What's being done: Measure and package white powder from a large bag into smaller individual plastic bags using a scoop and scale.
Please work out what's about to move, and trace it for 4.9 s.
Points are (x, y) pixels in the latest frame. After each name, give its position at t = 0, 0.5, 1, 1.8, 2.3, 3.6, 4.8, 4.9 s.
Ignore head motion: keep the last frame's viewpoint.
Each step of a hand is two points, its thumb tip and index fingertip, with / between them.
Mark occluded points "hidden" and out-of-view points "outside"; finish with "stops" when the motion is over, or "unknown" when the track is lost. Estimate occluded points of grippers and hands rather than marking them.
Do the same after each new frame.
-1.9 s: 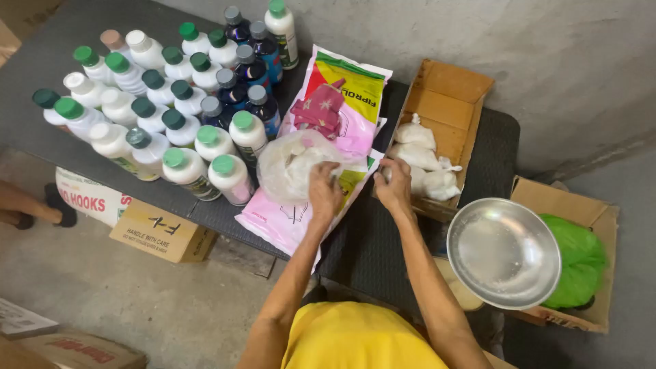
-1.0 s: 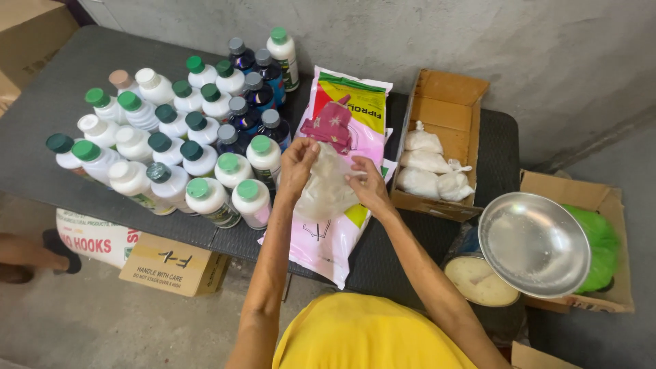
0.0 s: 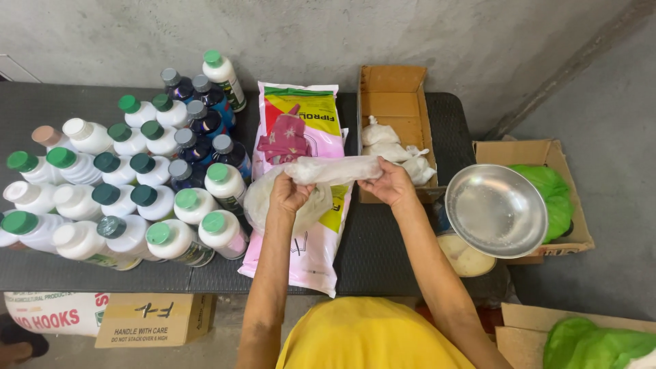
small clear plastic bag: (333, 170) (322, 171) (304, 165) (331, 179) (354, 179) (416, 265) (517, 336) (527, 339)
left hand: (296, 164)/(302, 159) (267, 173)/(266, 165) (287, 165)/(287, 148) (328, 172)/(322, 168) (329, 177)/(327, 176) (402, 235)/(404, 236) (493, 306)/(491, 310) (499, 300)/(498, 304)
right hand: (379, 157)/(372, 157) (372, 158)/(369, 156) (323, 159)/(321, 159) (345, 167)/(346, 167) (386, 159)/(378, 159) (440, 275)/(434, 269) (570, 352)/(570, 341) (571, 364)/(577, 353)

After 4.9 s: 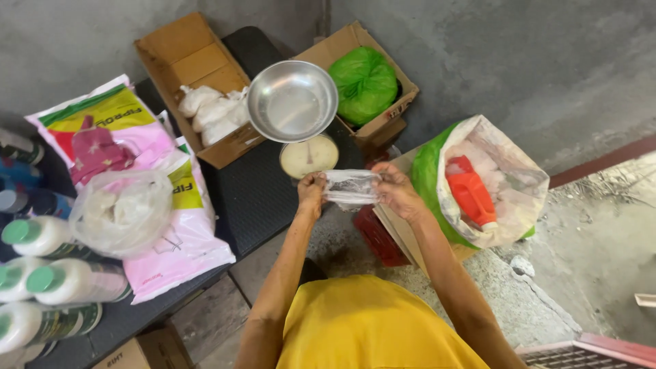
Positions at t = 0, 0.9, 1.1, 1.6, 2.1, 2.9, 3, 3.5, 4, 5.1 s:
small clear plastic bag: (351, 188) (393, 146) (380, 133) (419, 138) (425, 137) (450, 121) (450, 121) (453, 119) (450, 119) (448, 121)
red plastic scoop: (469, 192) (469, 192) (460, 189) (484, 212) (477, 211) (482, 196) (488, 192) (484, 188) (479, 184) (455, 174)
left hand: (325, 174)/(327, 177) (386, 148)/(379, 128) (395, 143)/(385, 124) (450, 159)/(431, 135) (451, 160)/(440, 133) (457, 138)/(455, 125) (458, 138)/(456, 127) (462, 132)/(460, 126) (461, 132)/(458, 125) (456, 133)/(455, 125)
right hand: (376, 183)/(376, 173) (451, 180)/(458, 169) (462, 202)/(477, 190) (513, 201)/(507, 200) (503, 212)/(505, 210) (509, 193)/(509, 190) (516, 190)/(513, 188) (500, 185)/(497, 182) (506, 177)/(501, 177) (470, 171)/(479, 172)

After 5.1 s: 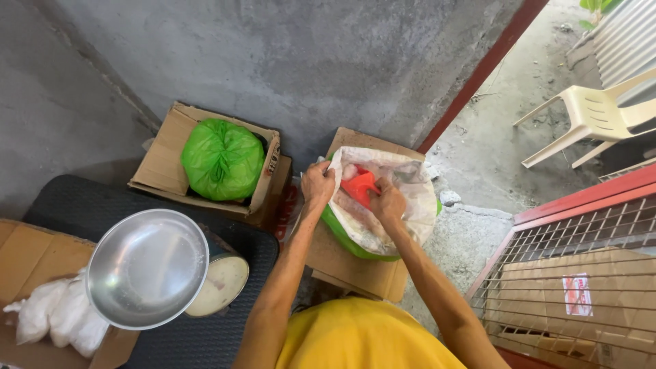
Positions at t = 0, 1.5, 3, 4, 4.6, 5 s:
small clear plastic bag: (320, 162) (325, 159) (130, 287) (138, 280) (136, 285) (143, 281)
red plastic scoop: (360, 187) (381, 205) (121, 297) (124, 277) (118, 288) (159, 249)
left hand: (334, 168)/(329, 161) (327, 149)/(321, 145) (99, 289)/(105, 278) (99, 287)/(106, 279) (94, 288)/(102, 280) (103, 287)/(87, 280)
right hand: (368, 190)/(375, 185) (401, 214)/(408, 212) (135, 284)/(116, 281) (125, 258)/(115, 259) (135, 270)/(115, 269) (189, 236)/(186, 224)

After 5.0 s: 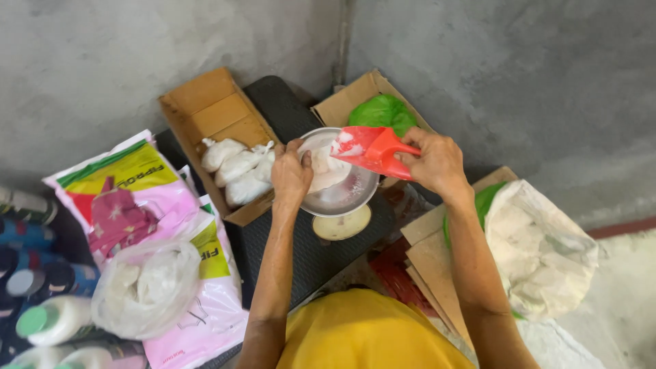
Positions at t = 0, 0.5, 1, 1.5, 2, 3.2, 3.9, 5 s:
small clear plastic bag: (325, 167) (340, 161) (323, 166) stops
red plastic scoop: (372, 150) (534, 203) (534, 275) (512, 252) (502, 237) (516, 233) (531, 249) (480, 197)
left hand: (306, 152)/(299, 140) (355, 145)/(348, 126) (477, 222)/(476, 206) (485, 228)/(475, 205) (483, 228)/(479, 208) (488, 215)/(494, 202) (488, 220)/(491, 204) (417, 208)/(418, 193)
right hand: (400, 155)/(404, 144) (563, 226)/(572, 223) (546, 283)/(556, 279) (516, 264)/(526, 259) (510, 246)/(520, 245) (521, 248)/(533, 254) (541, 267)/(552, 273) (509, 213)/(519, 209)

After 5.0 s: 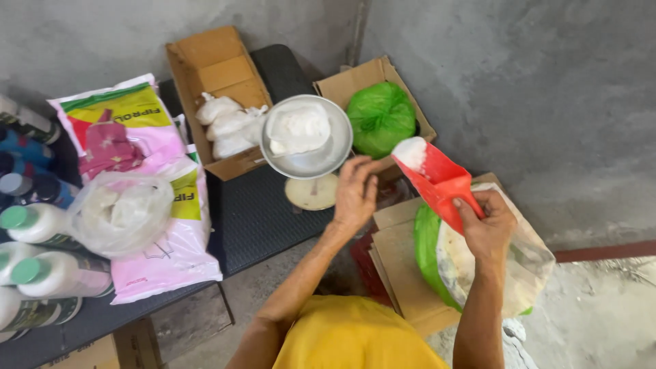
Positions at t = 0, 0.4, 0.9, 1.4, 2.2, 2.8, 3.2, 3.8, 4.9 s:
small clear plastic bag: (298, 130) (281, 125) (286, 125) (290, 131) (285, 134) (294, 128) (305, 119) (298, 123) (298, 123)
red plastic scoop: (437, 180) (325, 131) (294, 131) (297, 123) (289, 122) (304, 118) (412, 144) (493, 250) (477, 242)
left hand: (374, 178)/(376, 164) (253, 122)/(243, 112) (267, 120)/(262, 116) (266, 116)/(269, 116) (261, 112)/(262, 110) (267, 114)/(266, 108) (298, 112)/(284, 94) (452, 214)/(446, 189) (444, 210)/(445, 194)
right hand: (460, 199)/(470, 198) (346, 135)/(357, 119) (306, 136)/(311, 121) (308, 121)/(304, 110) (312, 120)/(300, 109) (325, 124)/(330, 111) (437, 159)/(447, 153) (504, 258)/(525, 251) (485, 258)/(496, 261)

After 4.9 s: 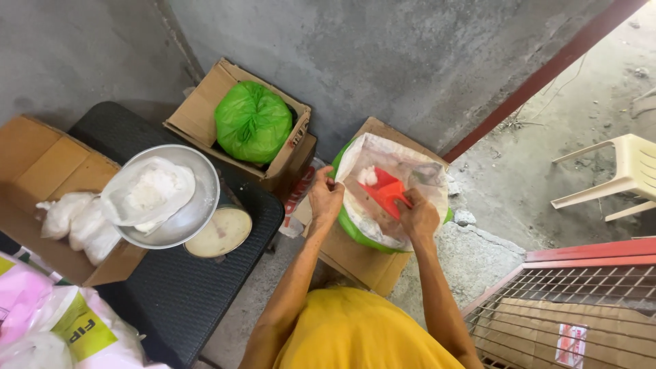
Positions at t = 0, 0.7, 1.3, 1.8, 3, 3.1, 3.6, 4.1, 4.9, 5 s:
small clear plastic bag: (150, 194) (150, 194) (150, 194) (130, 206) (141, 196) stops
red plastic scoop: (383, 191) (395, 179) (263, 165) (149, 194) (315, 146) (359, 156) (375, 196) stops
left hand: (340, 184)/(332, 169) (331, 186)/(324, 171) (148, 223)/(120, 213) (104, 220)/(89, 220) (228, 186)/(218, 174) (276, 183)/(271, 179) (374, 180)/(368, 170) (348, 176)/(346, 156) (95, 235)/(47, 237) (90, 231)/(58, 229)
right hand: (396, 200)/(405, 196) (410, 197)/(420, 192) (281, 175)/(284, 164) (145, 207)/(137, 193) (329, 163)/(336, 156) (371, 171)/(381, 163) (385, 190)/(391, 175) (369, 170)/(373, 159) (164, 173)/(162, 158) (157, 175)/(160, 155)

